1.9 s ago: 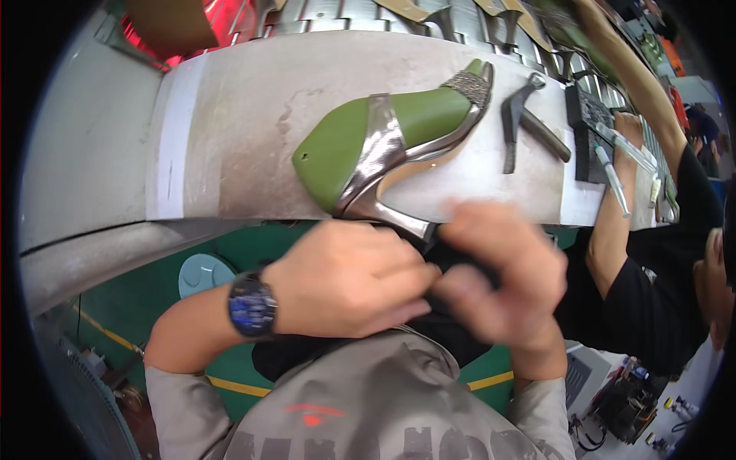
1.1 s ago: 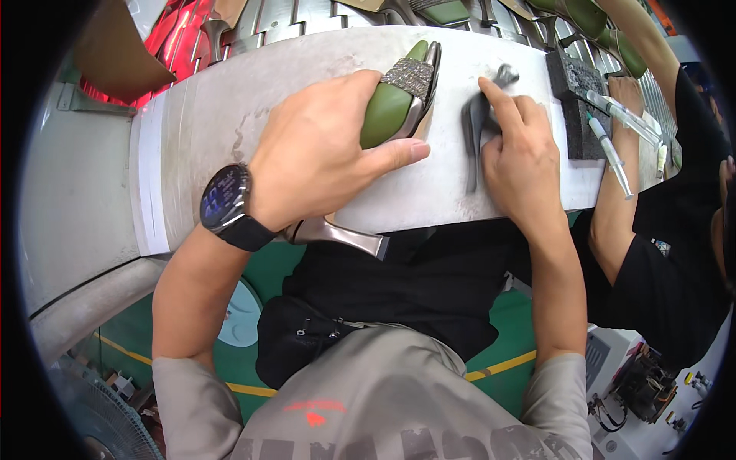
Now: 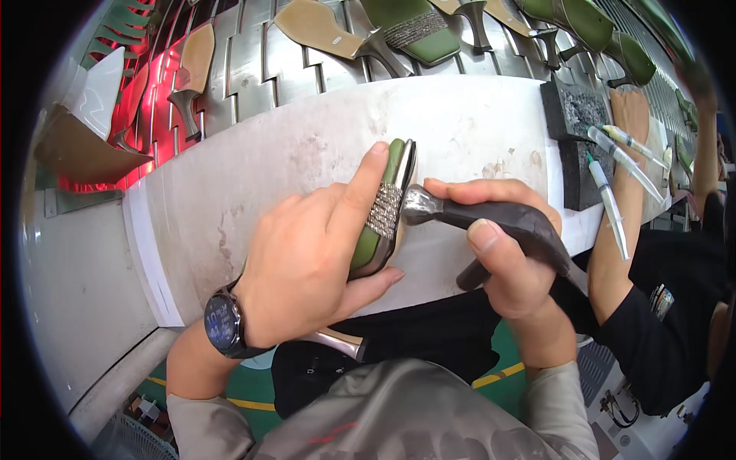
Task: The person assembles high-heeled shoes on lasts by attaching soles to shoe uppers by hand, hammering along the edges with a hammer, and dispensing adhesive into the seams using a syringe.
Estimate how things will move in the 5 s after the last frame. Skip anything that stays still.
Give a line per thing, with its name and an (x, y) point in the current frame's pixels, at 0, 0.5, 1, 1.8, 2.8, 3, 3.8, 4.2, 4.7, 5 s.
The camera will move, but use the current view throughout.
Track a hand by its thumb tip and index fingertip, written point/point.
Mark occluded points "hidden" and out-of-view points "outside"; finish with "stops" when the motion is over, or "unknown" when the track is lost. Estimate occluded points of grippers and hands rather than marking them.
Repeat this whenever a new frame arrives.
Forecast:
silver high-heeled sandal on green last: (366, 236) (369, 240) (372, 243) (376, 251) (327, 251) (354, 248) (350, 250) (370, 242) (340, 253) (352, 246)
cobbler's hammer: (500, 224) (502, 162) (410, 366) (498, 274) (461, 345) (427, 357) (362, 372) (342, 378) (365, 379) (344, 370)
left hand: (375, 270)/(381, 137) (372, 275)/(382, 148) (380, 266)/(380, 138) (382, 283)/(390, 160) (345, 404)/(353, 334) (339, 306)/(341, 197) (338, 292)/(338, 192) (346, 263)/(343, 193) (349, 308)/(330, 192) (354, 302)/(343, 184)
right hand: (455, 235)/(447, 191) (477, 156)/(453, 129) (387, 323)/(389, 299) (497, 210)/(478, 177) (429, 304)/(441, 272) (409, 320)/(421, 290) (362, 339)/(357, 313) (369, 333)/(362, 304) (386, 325)/(386, 292) (362, 317)/(358, 297)

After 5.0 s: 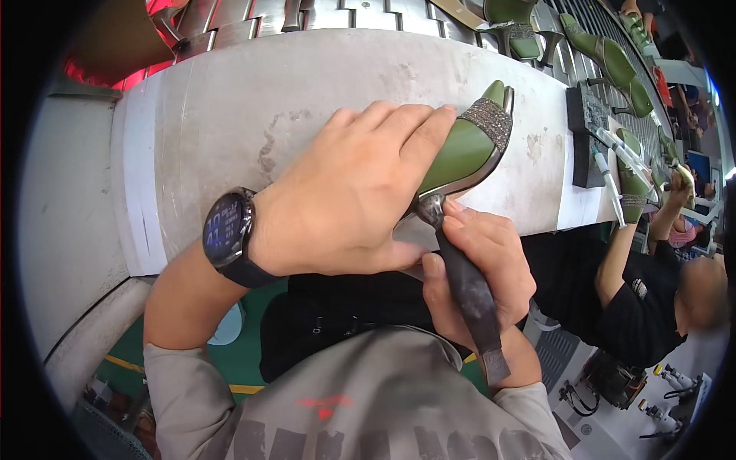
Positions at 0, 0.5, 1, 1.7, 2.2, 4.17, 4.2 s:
silver high-heeled sandal on green last: (443, 167) (432, 164) (459, 157) (537, 249) (453, 292) (364, 185) (365, 180)
cobbler's hammer: (466, 282) (462, 269) (535, 163) (578, 290) (560, 298) (504, 306) (494, 304)
left hand: (411, 237)/(453, 106) (402, 227)/(454, 107) (460, 189)/(471, 94) (558, 273)/(624, 192) (495, 324)/(567, 302) (407, 239)/(419, 222) (407, 241)/(420, 224)
right hand: (431, 248)/(455, 213) (441, 249)/(451, 214) (549, 130)/(542, 112) (630, 397)/(658, 337) (596, 411)/(599, 341) (473, 328)/(486, 282) (466, 318)/(480, 270)

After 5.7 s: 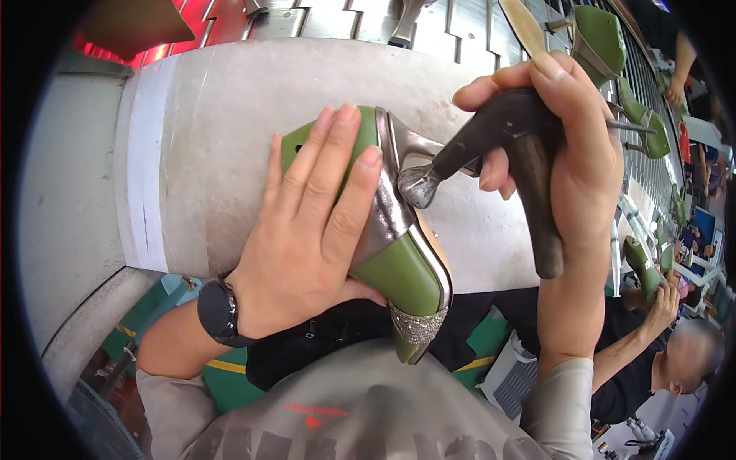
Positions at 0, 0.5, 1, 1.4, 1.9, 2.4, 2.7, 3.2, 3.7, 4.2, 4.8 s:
silver high-heeled sandal on green last: (379, 219) (388, 235) (404, 238) (399, 233) (385, 275) outside outside stops
cobbler's hammer: (512, 132) (531, 190) (540, 310) (516, 348) (538, 221) stops
green last with silver strapped upper: hidden hidden hidden hidden outside outside outside outside outside outside (586, 74)
tan sole with silver heel: hidden hidden hidden hidden hidden hidden hidden hidden hidden outside (627, 127)
left hand: (379, 285)/(383, 139) (382, 278)/(405, 145) (397, 266)/(464, 238) (403, 258)/(462, 230) (477, 344)/(485, 176) (400, 228)/(406, 185) (427, 207)/(440, 168) (430, 199)/(447, 169) (422, 215)/(436, 184) (427, 240)/(439, 197) (273, 314)/(274, 287)
right hand: (547, 50)/(505, 73) (586, 142)/(539, 143) (600, 318)/(573, 299) (568, 359)/(543, 341) (454, 289)/(522, 259) outside outside (595, 103)/(596, 96) (663, 34)/(662, 45) outside (623, 133)/(569, 93)

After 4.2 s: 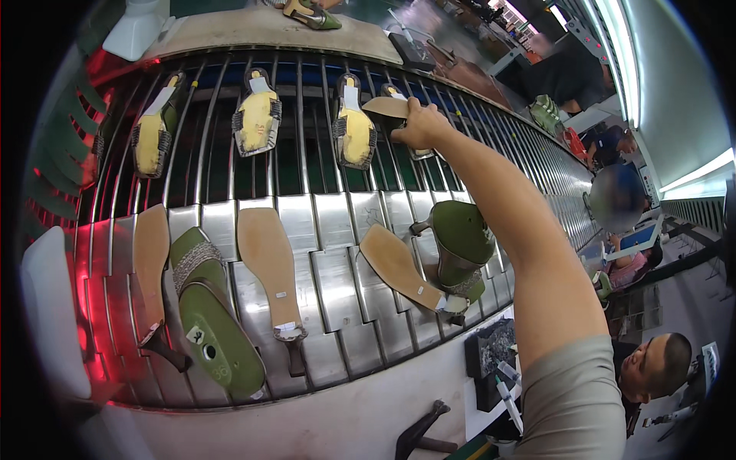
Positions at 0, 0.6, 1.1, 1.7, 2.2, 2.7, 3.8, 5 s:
green last with silver strapped upper: (408, 124) outside (254, 453) (257, 451) (257, 451) outside outside outside
tan sole with silver heel: (391, 110) (432, 431) (307, 445) (348, 429) (345, 459) (339, 450) outside outside
right hand: (388, 133)/(415, 101) outside/(375, 427) outside/(290, 430) (323, 442)/(319, 410) outside/(335, 459) (341, 449)/(332, 454) outside outside

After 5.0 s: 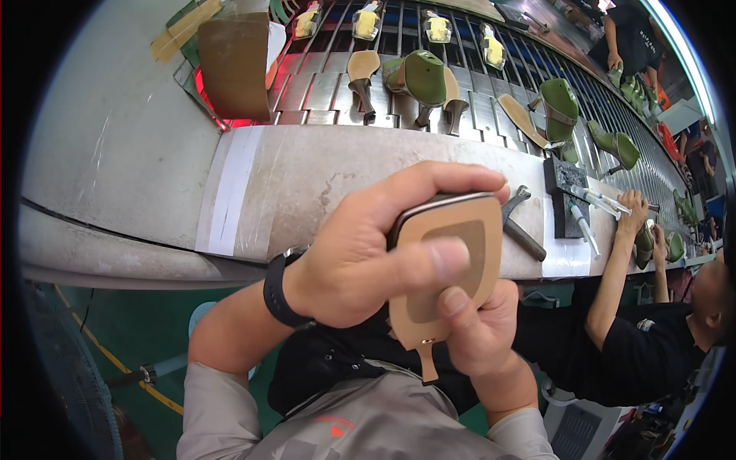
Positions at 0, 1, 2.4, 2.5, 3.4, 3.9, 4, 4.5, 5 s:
green last with silver strapped upper: (403, 230) (450, 206) (443, 176) (445, 178) (360, 250) (354, 263) (355, 267) (405, 233) (401, 243)
tan sole with silver heel: (443, 282) (501, 226) (473, 196) (479, 195) (348, 289) (346, 307) (346, 313) (429, 274) (461, 260)
left hand: (471, 258)/(475, 167) (486, 147)/(508, 103) (478, 224)/(474, 138) (482, 222)/(475, 135) (365, 338)/(371, 206) (366, 353)/(343, 237) (371, 355)/(347, 242) (366, 250)/(405, 231) (449, 198)/(454, 174)
right hand: (441, 290)/(412, 286) (522, 184)/(477, 190) (473, 201)/(441, 205) (477, 201)/(445, 205) (380, 297)/(405, 291) (367, 309)/(395, 300) (372, 311)/(396, 305) (448, 255)/(468, 248) (487, 257)/(519, 204)

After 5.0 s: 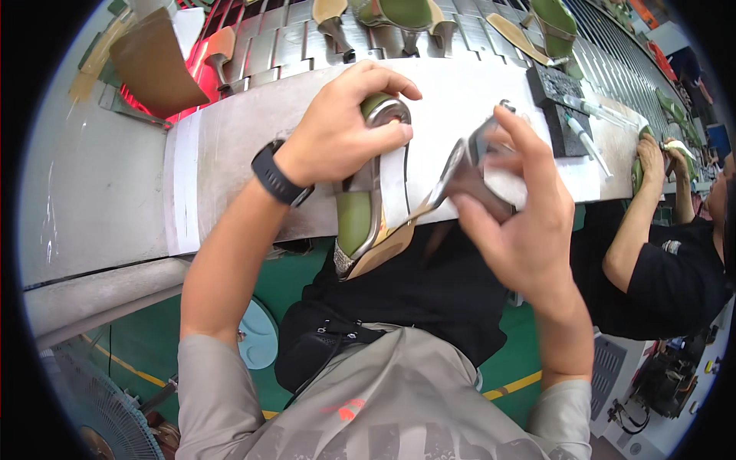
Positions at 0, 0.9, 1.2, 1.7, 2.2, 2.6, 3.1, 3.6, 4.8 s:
green last with silver strapped upper: (370, 190) (331, 182) (327, 184) (325, 184) (323, 182) (321, 181) (336, 179) (359, 179) (371, 185)
tan sole with silver heel: (431, 201) (355, 217) (348, 195) (349, 194) (349, 195) (344, 192) (356, 172) (398, 167) (409, 166)
left hand: (405, 127)/(408, 97) (294, 91)/(366, 129) (301, 95)/(365, 131) (314, 103)/(365, 132) (303, 103)/(361, 132) (307, 104)/(362, 133) (342, 76)/(377, 110) (394, 67)/(400, 86) (403, 60)/(409, 82)
right hand: (467, 191)/(494, 117) (382, 245)/(348, 249) (366, 204)/(335, 216) (362, 206)/(327, 213) (366, 212)/(328, 212) (360, 205)/(324, 208) (367, 165)/(338, 182) (380, 97)/(421, 130) (395, 144)/(393, 134)

